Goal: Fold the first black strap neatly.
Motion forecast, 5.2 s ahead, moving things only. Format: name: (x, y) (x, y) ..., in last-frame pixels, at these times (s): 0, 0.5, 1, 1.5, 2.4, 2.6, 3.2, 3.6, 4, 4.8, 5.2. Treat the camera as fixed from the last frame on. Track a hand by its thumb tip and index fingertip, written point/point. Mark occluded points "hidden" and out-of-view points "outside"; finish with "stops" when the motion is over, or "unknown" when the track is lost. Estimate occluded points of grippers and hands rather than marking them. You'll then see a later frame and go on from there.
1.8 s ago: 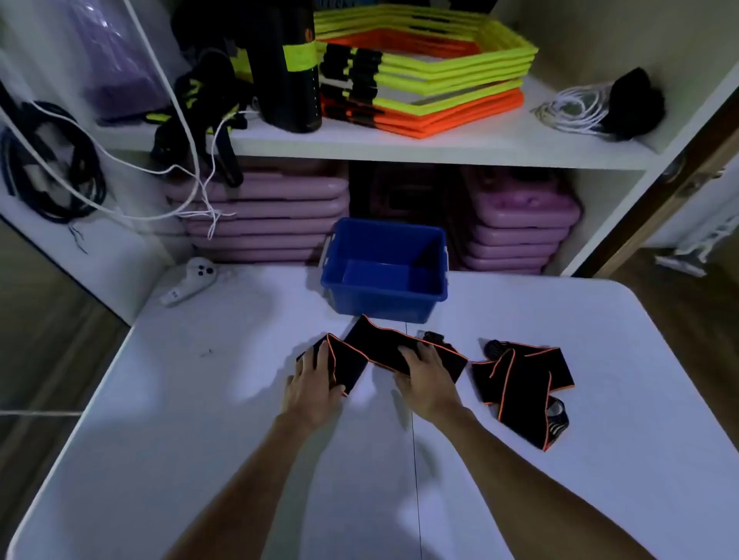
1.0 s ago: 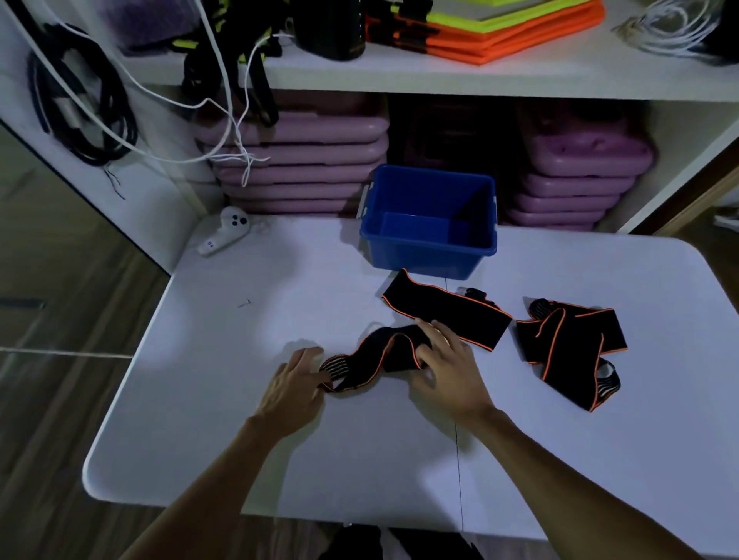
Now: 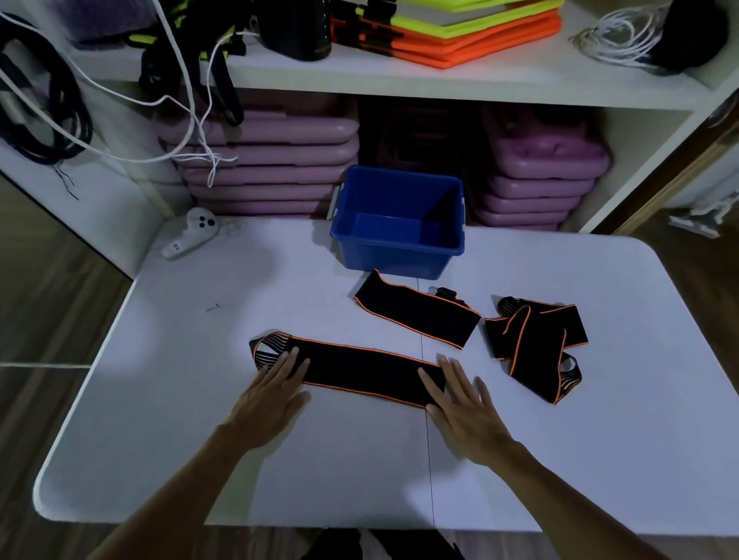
black strap with orange edges: (417, 311) (417, 311) (415, 314) (384, 316) (345, 333) (350, 339) (357, 366) (352, 368) (353, 369) (336, 373) (325, 370)
left hand: (305, 389)/(301, 363) (397, 342)/(399, 325) (365, 352)/(370, 338) (376, 342)/(379, 343) (261, 363)/(270, 346) (266, 348)/(271, 334) (279, 334)/(267, 321) (277, 335)/(263, 342) (274, 343)/(261, 345) (244, 356)/(244, 337) (234, 353)/(239, 333)
right hand: (432, 402)/(427, 367) (470, 339)/(481, 303) (457, 329)/(457, 321) (400, 310)/(392, 303) (415, 308)/(405, 308) (420, 324)/(409, 304) (433, 378)/(437, 341) (431, 391)/(416, 370) (430, 388)/(418, 373) (453, 398)/(437, 361) (379, 413)/(375, 350)

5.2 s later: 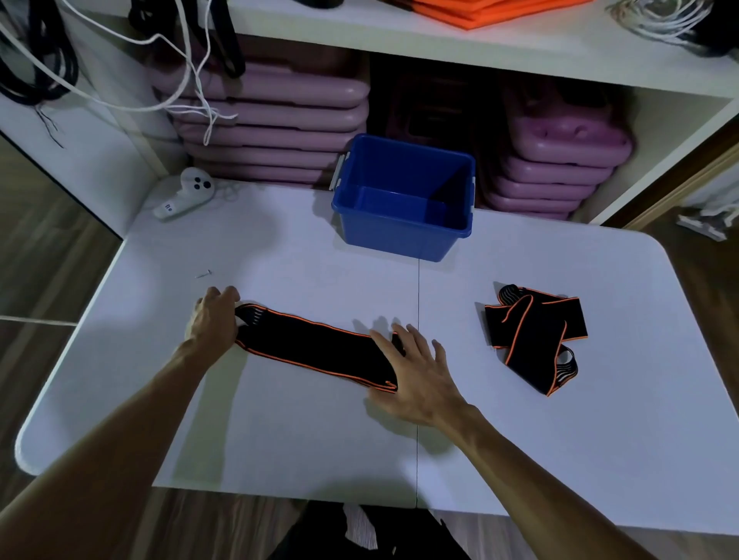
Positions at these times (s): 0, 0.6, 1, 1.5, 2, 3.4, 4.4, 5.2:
black strap with orange edges: (318, 358) (328, 357) (325, 359) (321, 359) (322, 358) (333, 371) (334, 373) (331, 366)
black strap with orange edges: (318, 345) (329, 349) (325, 352) (323, 353) (324, 351) (328, 363) stops
left hand: (225, 322)/(231, 302) (282, 354)/(283, 298) (246, 357)/(268, 330) (228, 345)/(253, 326) (229, 320)/(263, 304) (351, 428)/(352, 393) (366, 397)/(346, 366) (335, 366)/(319, 344)
right hand: (370, 393)/(370, 329) (399, 409)/(406, 370) (398, 407)/(399, 371) (398, 409)/(402, 383) (393, 413)/(395, 386) (402, 422)/(383, 395) (412, 406)/(381, 393) (418, 421)/(387, 395)

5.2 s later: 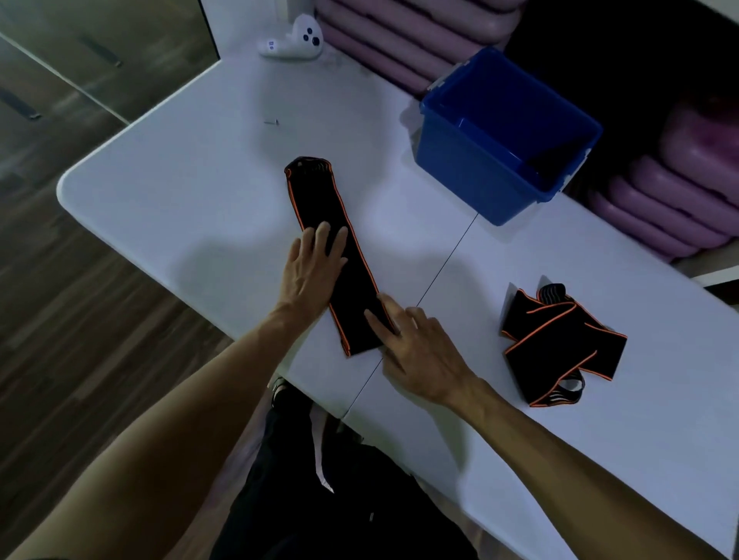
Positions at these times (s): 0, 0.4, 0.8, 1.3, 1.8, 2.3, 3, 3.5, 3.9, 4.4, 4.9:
black strap with orange edges: (336, 256) (336, 256) (334, 250) (341, 250) (341, 251) (341, 247) (342, 249) (339, 238) stops
black strap with orange edges: (336, 256) (336, 256) (334, 250) (341, 250) (341, 251) (341, 247) (342, 249) (339, 238) stops
left hand: (340, 261)/(337, 233) (341, 275)/(341, 269) (347, 338)/(342, 324) (336, 310)/(334, 300) (332, 294)/(327, 293) (339, 310)/(342, 297) (341, 244)/(330, 209) (353, 313)/(352, 283) (334, 273)/(333, 262) (333, 271)/(334, 261) (334, 276)/(334, 261)
right hand: (387, 348)/(373, 308) (387, 334)/(369, 312) (377, 326)/(368, 312) (363, 302)/(355, 293) (369, 296)/(363, 285) (370, 293)/(359, 292) (353, 330)/(363, 299) (364, 309)/(361, 287) (352, 266)/(350, 265) (354, 267)/(352, 254) (364, 276)/(361, 260)

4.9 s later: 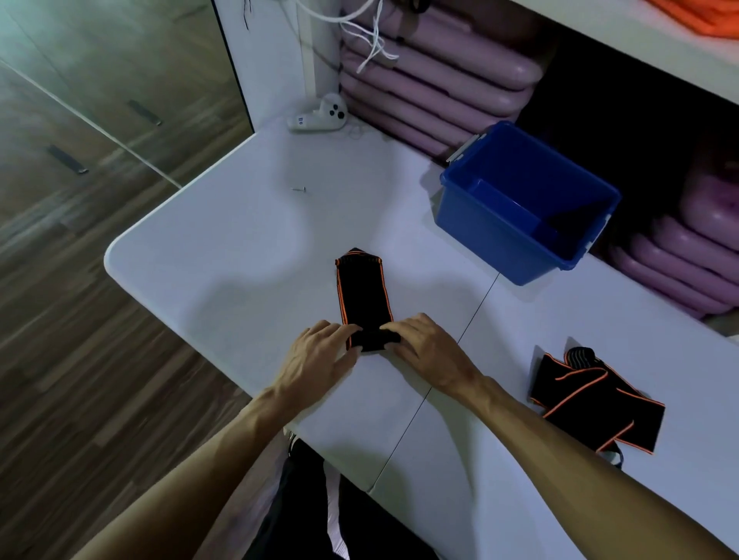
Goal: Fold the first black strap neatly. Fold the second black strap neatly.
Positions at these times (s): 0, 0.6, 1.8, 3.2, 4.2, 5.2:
black strap with orange edges: (365, 300) (360, 305) (363, 306) (443, 227) stops
black strap with orange edges: (365, 300) (360, 305) (363, 306) (443, 227) stops
black strap with orange edges: (588, 416) (588, 416) (588, 416) (588, 416) (596, 417) (530, 446)
left hand: (360, 346)/(359, 327) (348, 312)/(341, 302) (353, 318)/(348, 297) (423, 225)/(435, 206) (553, 398)/(568, 382) (458, 359)/(482, 386)
right hand: (388, 343)/(385, 324) (375, 307)/(376, 309) (369, 307)/(375, 303) (444, 239)/(457, 222) (578, 428)/(616, 426) (653, 519)/(660, 505)

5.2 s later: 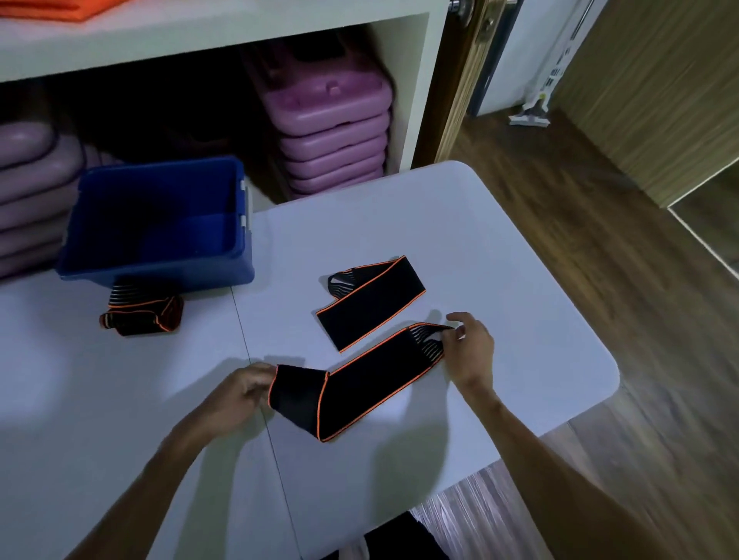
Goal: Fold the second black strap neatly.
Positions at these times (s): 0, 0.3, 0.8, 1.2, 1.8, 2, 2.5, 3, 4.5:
black strap with orange edges: (360, 384) (362, 399) (365, 401) (365, 401) (365, 401) (365, 401) (365, 401) (365, 401) (292, 403)
black strap with orange edges: (372, 301) (372, 301) (374, 306) (265, 359) (228, 389) (228, 390) (326, 357) (363, 397) (293, 403)
left hand: (262, 392)/(292, 392) (267, 376)/(277, 387) (348, 331)/(332, 315) (201, 406)/(195, 394) (142, 448)/(147, 426) (147, 444)/(148, 423) (241, 411)/(248, 395) (290, 433)/(280, 419) (248, 468)/(230, 480)
right hand: (452, 332)/(449, 318) (471, 328)/(469, 320) (410, 299)/(415, 278) (387, 298)/(380, 273) (310, 308)/(293, 282) (307, 318)/(299, 316) (434, 281)/(429, 280) (459, 324)/(457, 324) (358, 286)/(347, 279)

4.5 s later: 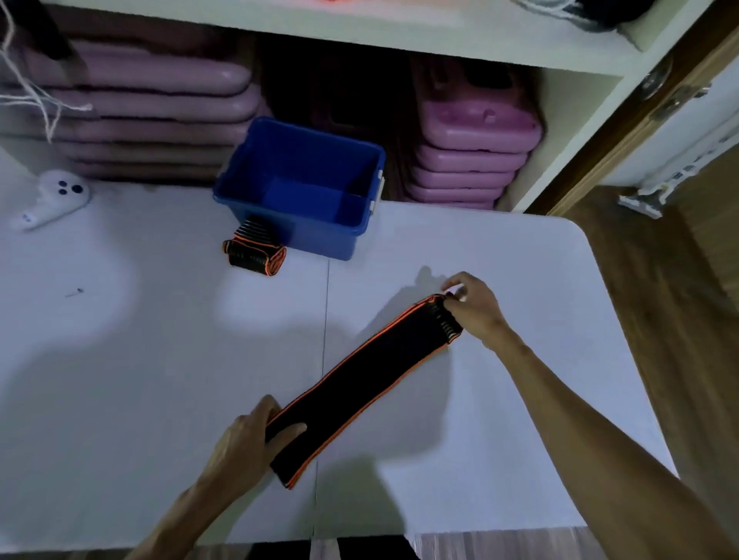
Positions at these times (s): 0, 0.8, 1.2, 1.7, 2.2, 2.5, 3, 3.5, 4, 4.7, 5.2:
black strap with orange edges: (363, 383) (140, 397) (151, 381) (141, 372) (139, 366) (150, 364) (157, 369) (157, 369) (141, 372) stops
black strap with orange edges: (363, 383) (143, 397) (153, 381) (143, 372) (139, 366) (150, 364) (157, 369) (157, 369) (141, 372) stops
left hand: (301, 423)/(280, 427) (140, 471)/(129, 485) (173, 451)/(167, 454) (152, 445)/(144, 469) (190, 462)/(191, 441) (202, 456)/(193, 426) (204, 459)/(205, 430) (178, 317)/(159, 291) (190, 475)/(187, 444) (172, 423)/(175, 423) (189, 455)/(177, 431)
right hand: (450, 303)/(442, 292) (152, 259)/(143, 257) (146, 266)/(141, 266) (131, 274)/(135, 248) (215, 415)/(205, 403) (235, 424)/(222, 403) (238, 453)/(210, 420) (257, 456)/(219, 430) (239, 447)/(211, 430) (200, 405)/(201, 405) (214, 434)/(206, 408)

